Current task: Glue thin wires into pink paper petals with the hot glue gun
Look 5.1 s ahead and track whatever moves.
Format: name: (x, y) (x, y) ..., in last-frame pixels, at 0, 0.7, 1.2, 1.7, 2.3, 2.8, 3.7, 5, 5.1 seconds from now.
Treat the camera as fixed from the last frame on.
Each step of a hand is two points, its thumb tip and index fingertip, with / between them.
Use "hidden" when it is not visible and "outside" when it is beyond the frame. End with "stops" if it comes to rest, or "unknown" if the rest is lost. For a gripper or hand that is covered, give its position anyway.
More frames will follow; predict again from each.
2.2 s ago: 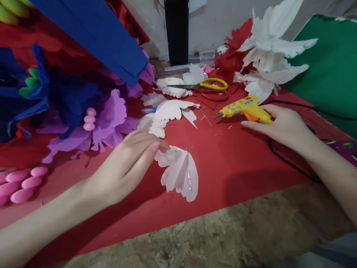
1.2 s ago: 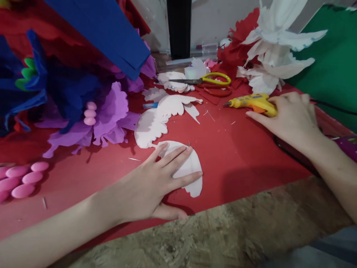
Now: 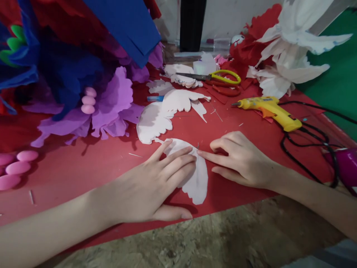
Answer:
pale pink layered paper petal: (191, 168) (191, 168) (191, 168) (191, 168) (126, 184) (78, 183) stops
pale pink scalloped paper petal: (152, 121) (152, 121) (152, 121) (152, 121) (152, 121) (152, 121) (158, 127) (177, 119) (174, 120)
pale pink scalloped paper petal: hidden hidden hidden hidden hidden hidden (158, 128) (176, 119) (172, 120)
left hand: (194, 217)/(196, 167) (193, 216)/(195, 167) (189, 244)/(210, 205) (191, 253)/(211, 208) outside (204, 248)/(185, 248) (199, 234)/(181, 233) (180, 109)/(179, 121) (180, 109)/(178, 121)
right hand: (213, 169)/(197, 154) (225, 218)/(206, 205) (205, 147)/(197, 143) (187, 144)/(189, 147) (133, 161)/(132, 154) (160, 109)/(152, 113) (156, 114)/(152, 114) (200, 139)/(201, 154) (196, 153)/(198, 163)

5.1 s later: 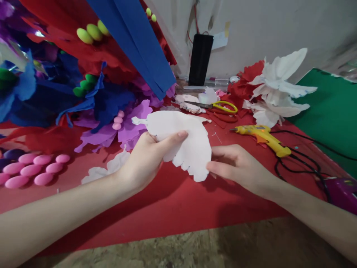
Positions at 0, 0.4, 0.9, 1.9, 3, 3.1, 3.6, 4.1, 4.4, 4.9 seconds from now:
pale pink scalloped paper petal: (184, 141) (184, 145) (184, 145) (194, 167) (186, 150) (186, 150) (195, 174) (195, 175) (193, 177) (193, 171)
pale pink scalloped paper petal: (183, 141) (183, 144) (183, 144) (194, 166) (186, 149) (186, 149) (194, 175) (194, 179) (193, 178) (194, 175)
scissors with yellow and red handles: (213, 107) (213, 107) (213, 107) (213, 107) (213, 107) (213, 107) (213, 107) (213, 107) (214, 107) (219, 95)
left hand: (189, 134)/(187, 141) (189, 138)/(181, 149) (189, 138)/(180, 150) unknown
right hand: (199, 167)/(200, 176) (196, 170)/(196, 181) (197, 170)/(202, 185) (206, 154)/(210, 167) (190, 184)/(199, 196) (190, 184)/(198, 196) (202, 154)/(213, 173) (223, 112)/(220, 114) (227, 112)/(218, 104) (222, 104)/(220, 91)

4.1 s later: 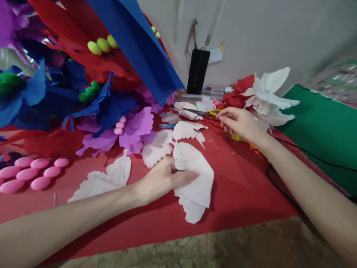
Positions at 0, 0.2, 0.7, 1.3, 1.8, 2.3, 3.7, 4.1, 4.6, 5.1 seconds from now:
pale pink scalloped paper petal: (195, 179) (194, 181) (194, 175) (181, 117) (173, 115) (182, 127) (194, 147) (194, 150) (192, 149) (193, 152)
pale pink scalloped paper petal: (194, 183) (193, 182) (194, 179) (181, 122) (172, 117) (180, 129) (192, 148) (191, 152) (190, 151) (191, 154)
scissors with yellow and red handles: (211, 114) (211, 114) (216, 104) (243, 145) (229, 169) (229, 168) (231, 175) (248, 106) (220, 115) (219, 115)
left hand: (201, 175)/(191, 188) (201, 173)/(182, 187) (199, 175)/(192, 184) (185, 119)/(183, 124) (181, 115)/(176, 123) (189, 127)/(182, 141) (201, 154)/(194, 164) (200, 153)/(189, 164) (199, 149)/(189, 159) (198, 143)/(191, 147)
right hand: (220, 120)/(217, 122) (223, 120)/(215, 112) (219, 112)/(217, 100) (247, 179)/(210, 154) (246, 201)/(213, 192) (243, 199)/(213, 193) (226, 184)/(225, 202) (232, 114)/(244, 124) (220, 114)/(219, 114) (202, 146)/(202, 145)

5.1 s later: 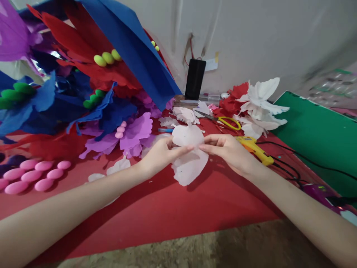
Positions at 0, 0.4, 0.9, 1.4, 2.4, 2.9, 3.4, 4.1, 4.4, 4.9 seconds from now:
pale pink scalloped paper petal: (190, 155) (200, 155) (212, 141) (194, 165) (193, 175) stops
pale pink scalloped paper petal: (188, 157) (177, 142) (177, 133) (165, 136) stops
left hand: (193, 146)/(187, 150) (172, 134)/(178, 124) (166, 139)/(179, 126) (162, 161)/(170, 170) (177, 182)/(191, 185) (184, 181)/(192, 185) (184, 181)/(193, 183) (184, 179)/(192, 182) (183, 179)/(191, 183) (180, 184)/(192, 185)
right hand: (197, 149)/(197, 148) (207, 149)/(208, 148) (220, 137)/(223, 138) (199, 178)/(195, 182) unknown

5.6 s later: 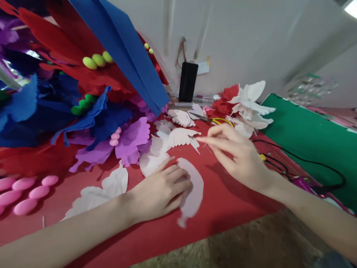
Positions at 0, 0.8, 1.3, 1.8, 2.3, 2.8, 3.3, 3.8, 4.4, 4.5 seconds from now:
pale pink scalloped paper petal: (191, 190) (195, 202) (187, 185) stops
thin silver wire: (198, 139) (212, 167) (208, 172) (205, 172) (203, 175) (200, 181) (198, 182) (197, 184) (182, 171) (187, 180)
left hand: (185, 190)/(192, 191) (179, 186)/(180, 193) (179, 201)/(180, 203) (179, 206)/(179, 203) (179, 207)/(179, 203) (179, 207)/(178, 205) (179, 205)/(178, 204) (179, 206)/(178, 204) (174, 173)/(181, 177) (186, 173)/(187, 179)
right hand: (213, 146)/(195, 145) (199, 184)/(201, 197) (192, 193)/(199, 206) (193, 193)/(199, 207) (192, 191)/(193, 199) (205, 175)/(204, 179) (205, 175)/(205, 180) stops

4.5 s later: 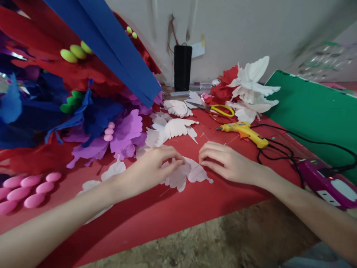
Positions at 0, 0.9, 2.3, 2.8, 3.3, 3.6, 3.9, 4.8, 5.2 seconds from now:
scissors with yellow and red handles: (211, 109) (211, 108) (221, 119) (212, 135) (204, 149) (203, 149) (204, 148) (211, 105) (206, 108)
thin silver wire: (181, 170) (213, 173) (172, 76) (205, 105) (205, 114) (204, 115) (202, 115) (187, 148) (182, 143)
left hand: (180, 162)/(182, 168) (184, 177)/(189, 185) (160, 116)/(159, 118) (180, 139)/(179, 145) (186, 141)/(182, 150) (184, 143)/(183, 148) (181, 147)/(184, 148) (185, 149)/(185, 153) (180, 144)/(182, 145)
right hand: (201, 162)/(202, 167) (215, 110)/(215, 109) (220, 145)/(205, 126) unknown

